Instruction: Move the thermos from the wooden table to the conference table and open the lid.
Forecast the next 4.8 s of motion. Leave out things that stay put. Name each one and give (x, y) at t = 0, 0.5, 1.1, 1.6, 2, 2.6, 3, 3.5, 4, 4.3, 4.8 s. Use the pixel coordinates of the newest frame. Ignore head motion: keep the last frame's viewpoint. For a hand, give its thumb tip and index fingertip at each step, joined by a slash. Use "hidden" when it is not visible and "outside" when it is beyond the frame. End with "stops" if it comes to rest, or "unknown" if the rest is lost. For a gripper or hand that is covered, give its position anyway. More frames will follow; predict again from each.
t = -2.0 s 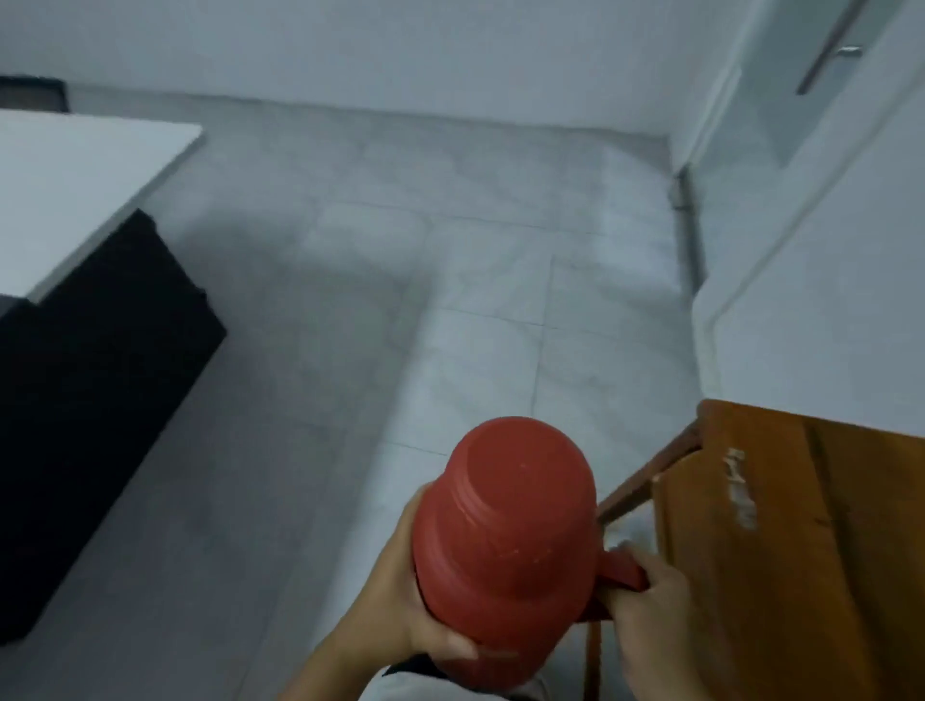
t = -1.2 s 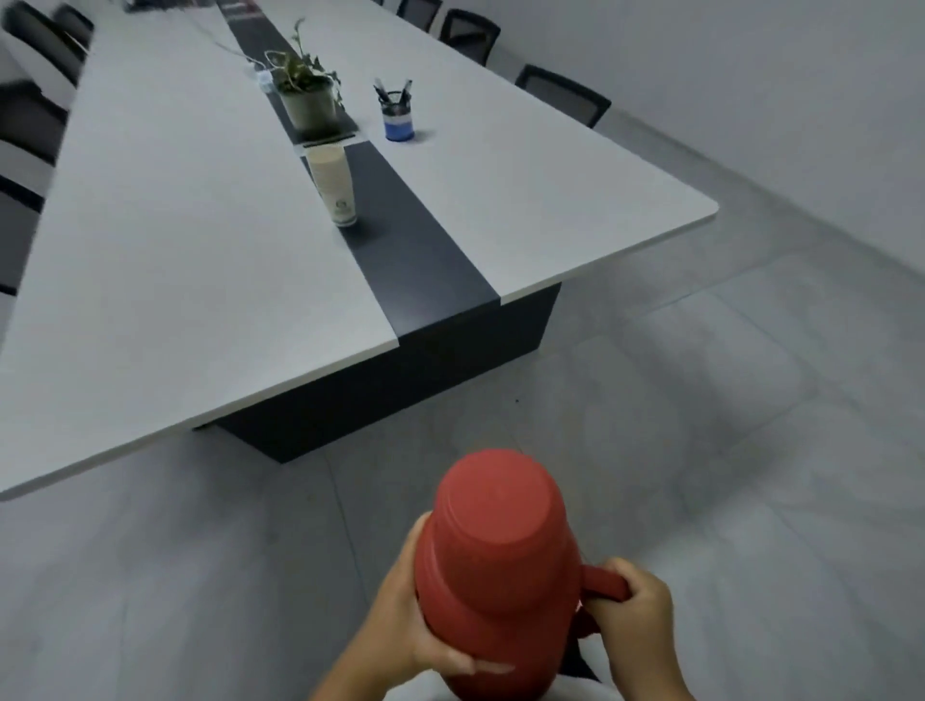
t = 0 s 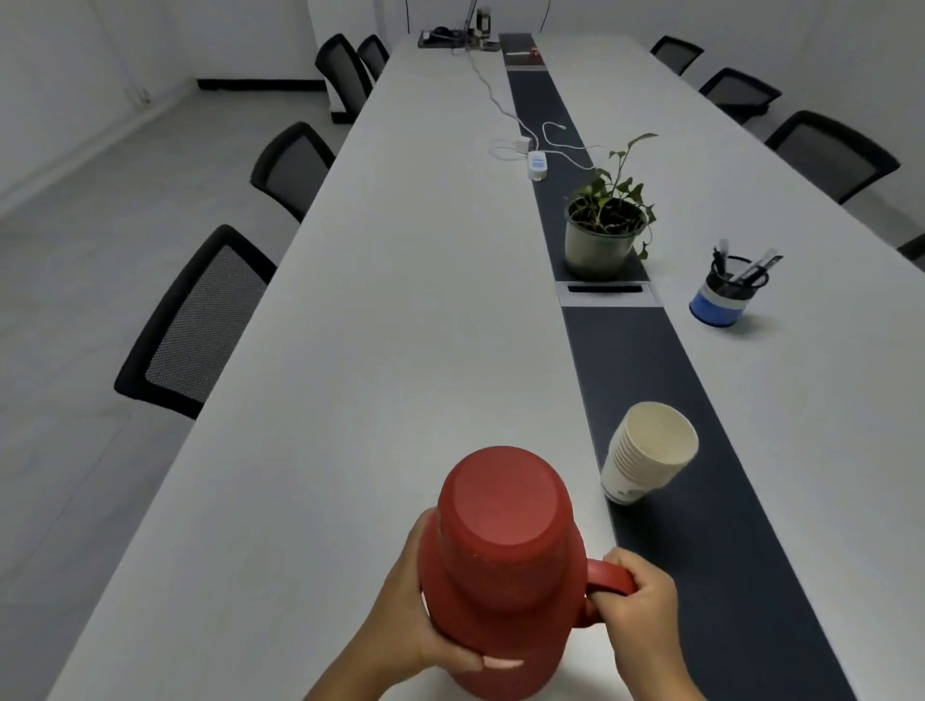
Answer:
red thermos: (502, 614) (455, 416) (453, 381) (448, 378) (445, 378) (445, 379) (447, 379) (453, 370) (466, 366) stops
red cup-shaped thermos lid: (504, 515) (458, 350) (456, 313) (450, 316) (450, 318) (445, 320) (448, 317) (489, 264) (593, 344) (576, 362) (575, 358)
left hand: (490, 666)/(469, 502) (443, 428)/(432, 334) (447, 386)/(422, 312) (433, 374)/(421, 308) (431, 374)/(415, 310) (433, 370)/(415, 309) (432, 376)/(419, 311) (441, 377)/(422, 315) (485, 345)/(423, 288) (484, 342)/(406, 294) (476, 360)/(421, 309)
right hand: (593, 603)/(604, 605) (519, 410)/(522, 393) (512, 345)/(501, 315) (422, 319)/(443, 286) (420, 329)/(437, 278) (465, 333)/(407, 286) (467, 336)/(417, 271) (484, 294)/(486, 221) (589, 371)/(593, 319) (575, 395)/(589, 343) (602, 360)/(601, 335)

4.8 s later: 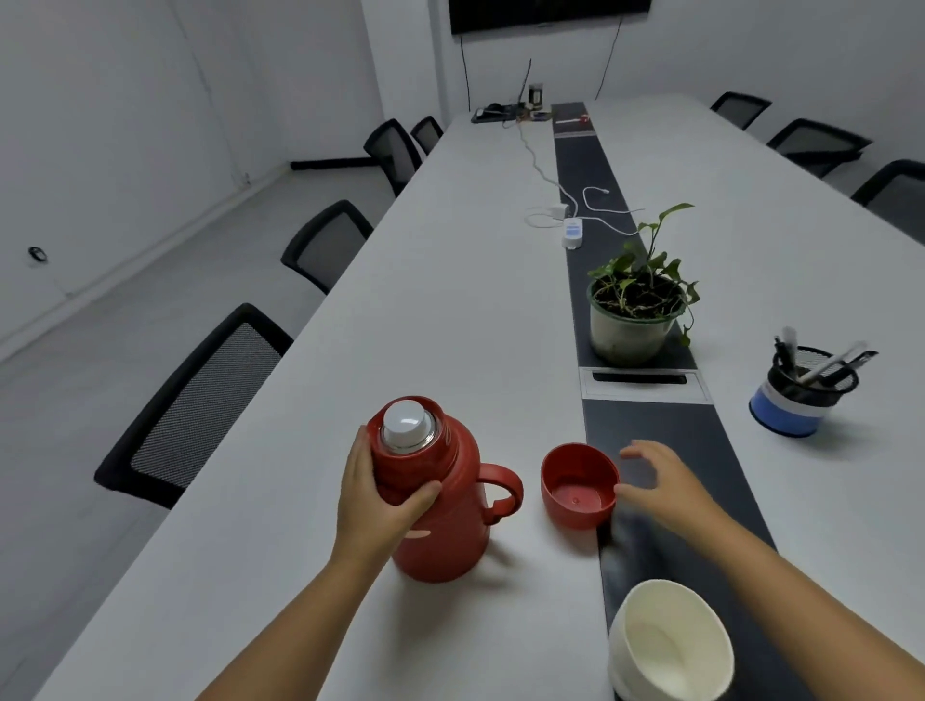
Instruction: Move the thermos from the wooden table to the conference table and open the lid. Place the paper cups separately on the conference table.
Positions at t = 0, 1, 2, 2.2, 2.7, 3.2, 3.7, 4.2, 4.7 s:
white thermos stopper: (408, 423) (394, 427) (662, 482) (656, 498) (645, 504) stops
stack of white paper cups: (669, 643) (669, 643) (669, 643) (669, 643) (669, 643) (669, 643) (736, 667) (704, 672) (699, 656)
left hand: (439, 488)/(382, 419) (397, 499)/(374, 425) (451, 485)/(374, 420) (455, 482)/(372, 428) (453, 484)/(376, 430) outside/(588, 607) outside/(748, 616) outside/(741, 641) outside/(755, 615)
right hand: (612, 489)/(613, 453) (376, 423)/(401, 407) (652, 506)/(676, 487) (643, 524)/(668, 495) (645, 536)/(669, 500) outside/(710, 696) outside outside/(805, 696) outside

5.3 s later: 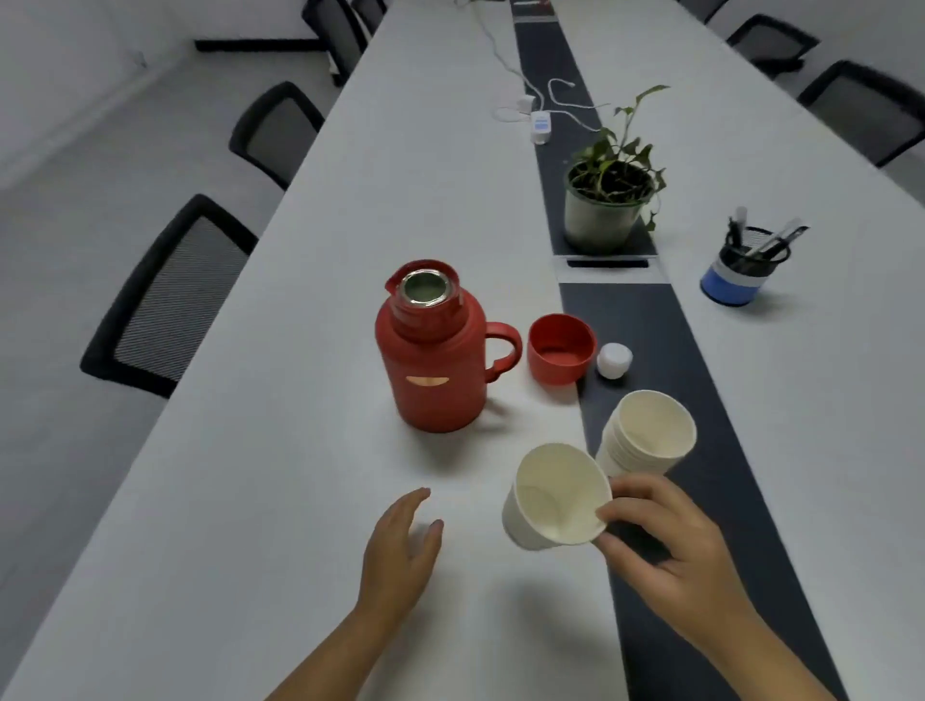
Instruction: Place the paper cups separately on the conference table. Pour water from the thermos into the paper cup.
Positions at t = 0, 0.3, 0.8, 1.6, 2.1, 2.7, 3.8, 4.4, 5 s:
red thermos: (434, 354) (434, 354) (434, 354) (416, 361) (406, 417) (270, 624) (177, 661) (194, 666) (194, 671)
white paper cup: (555, 497) (299, 528) (188, 538) stops
left hand: (435, 522)/(427, 487) (203, 646)/(170, 616) (113, 673)/(138, 649) (407, 398)/(366, 331) (391, 465)/(369, 373) outside/(219, 575) (150, 697)/(181, 603) (192, 689)/(188, 619) (193, 692)/(193, 625)
right hand: (581, 534)/(581, 521) (323, 563)/(325, 548) (206, 581)/(197, 556) (464, 357)/(466, 347) (448, 436)/(464, 445) (327, 614)/(317, 642) (208, 591)/(209, 619) (225, 587)/(241, 613) (225, 589)/(265, 600)

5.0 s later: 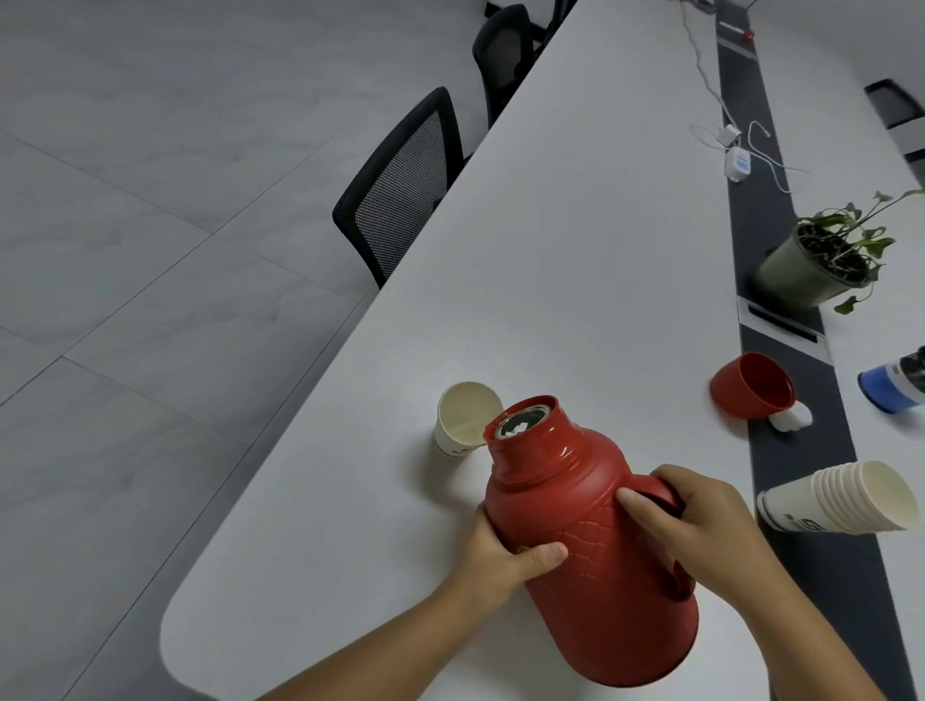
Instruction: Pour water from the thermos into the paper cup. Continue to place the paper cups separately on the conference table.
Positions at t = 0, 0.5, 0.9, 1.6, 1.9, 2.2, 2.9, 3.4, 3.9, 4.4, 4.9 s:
red thermos: (590, 543) (591, 546) (593, 546) (595, 517) (604, 485) (644, 434) (638, 306) (629, 288) stops
stack of white paper cups: (838, 500) (838, 500) (838, 500) (838, 500) (838, 500) (838, 500) (838, 500) (838, 500) (838, 500) (828, 501) (815, 512)
left hand: (562, 558)/(548, 502) (563, 558)/(548, 502) (576, 562)/(548, 499) (596, 564)/(555, 476) (618, 560)/(562, 430) (663, 497)/(630, 372) (665, 334)/(636, 271) (638, 319)/(618, 256) (665, 359)/(669, 309) (901, 539)/(913, 480) (894, 542)/(882, 481)
right hand: (612, 488)/(643, 511) (613, 488)/(640, 508) (616, 486)/(642, 506) (641, 498)/(660, 517) (653, 520)/(674, 527) (694, 476)/(712, 482) (670, 331)/(675, 335) (669, 304)/(688, 303) (778, 388)/(778, 377) (894, 538)/(889, 508) (890, 561)/(903, 537)

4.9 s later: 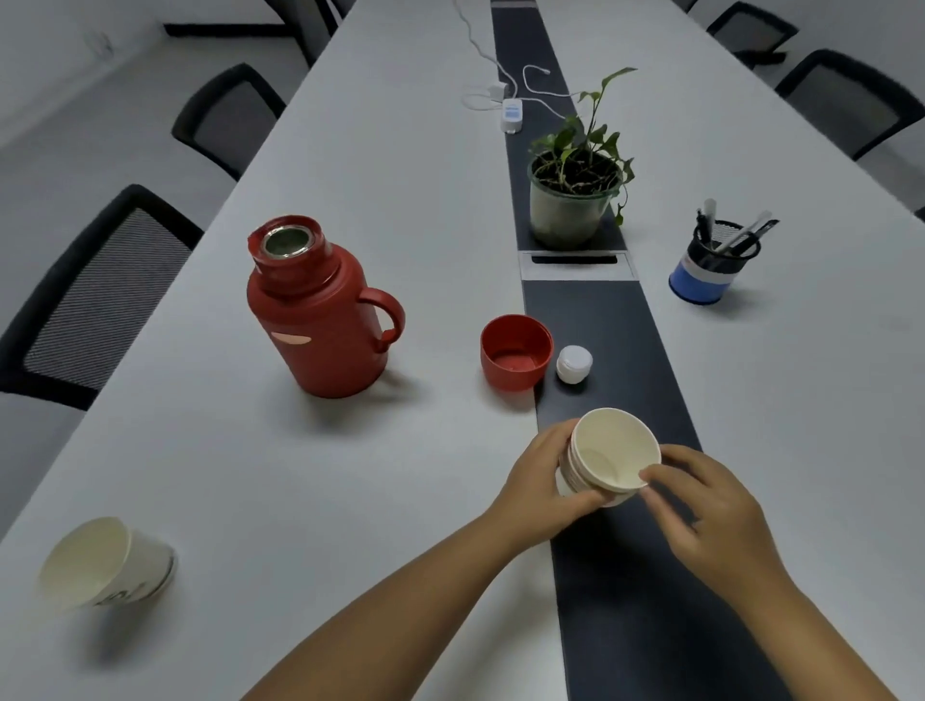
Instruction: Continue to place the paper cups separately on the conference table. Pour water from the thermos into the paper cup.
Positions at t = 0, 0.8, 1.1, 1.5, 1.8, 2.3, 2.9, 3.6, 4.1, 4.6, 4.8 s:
red thermos: (318, 314) (318, 314) (318, 314) (318, 314) (318, 314) (318, 314) (318, 314) (318, 314) (318, 316) (309, 374) (281, 467)
white paper cup: (613, 451) (652, 423) (622, 457) outside outside outside outside outside stops
left hand: (617, 496)/(599, 423) (633, 494)/(617, 413) (472, 549)/(468, 487) outside outside outside outside outside (296, 343)/(277, 273) (259, 407)/(241, 326) (182, 550)/(179, 413)
right hand: (646, 511)/(641, 480) (677, 471)/(690, 455) (648, 506)/(657, 479) outside outside outside outside (262, 527)/(278, 481) (380, 318)/(365, 305) (378, 380)/(376, 390) (376, 480)/(366, 496)

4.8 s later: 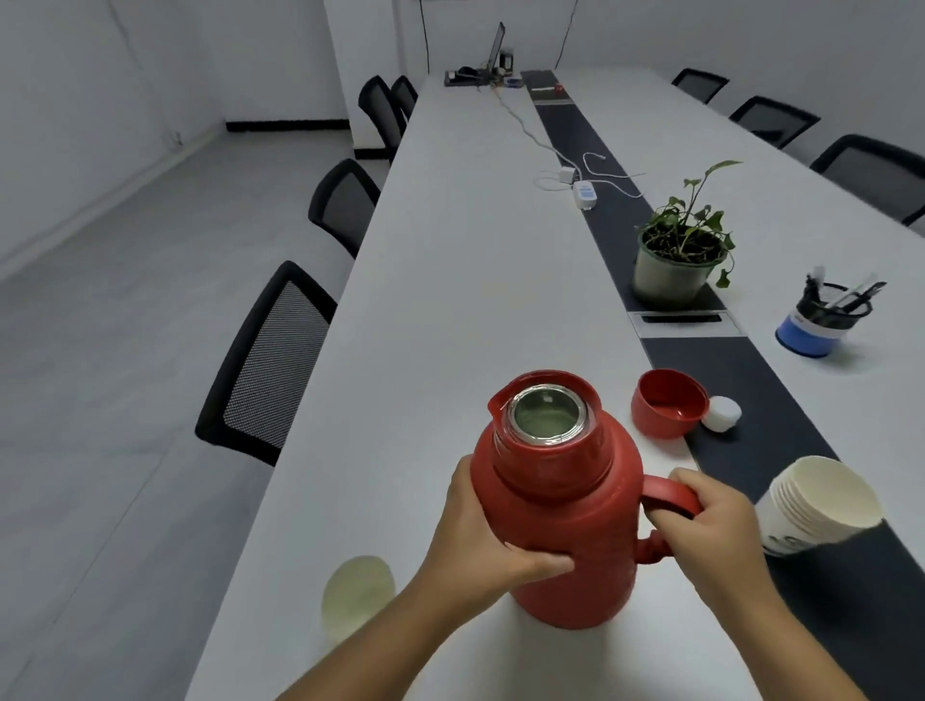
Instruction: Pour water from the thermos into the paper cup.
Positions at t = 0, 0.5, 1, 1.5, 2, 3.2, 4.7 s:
red thermos: (559, 506) outside outside outside outside outside outside
left hand: (570, 573)/(515, 455) outside outside outside outside outside outside
right hand: (652, 516)/(663, 529) outside outside outside outside outside outside

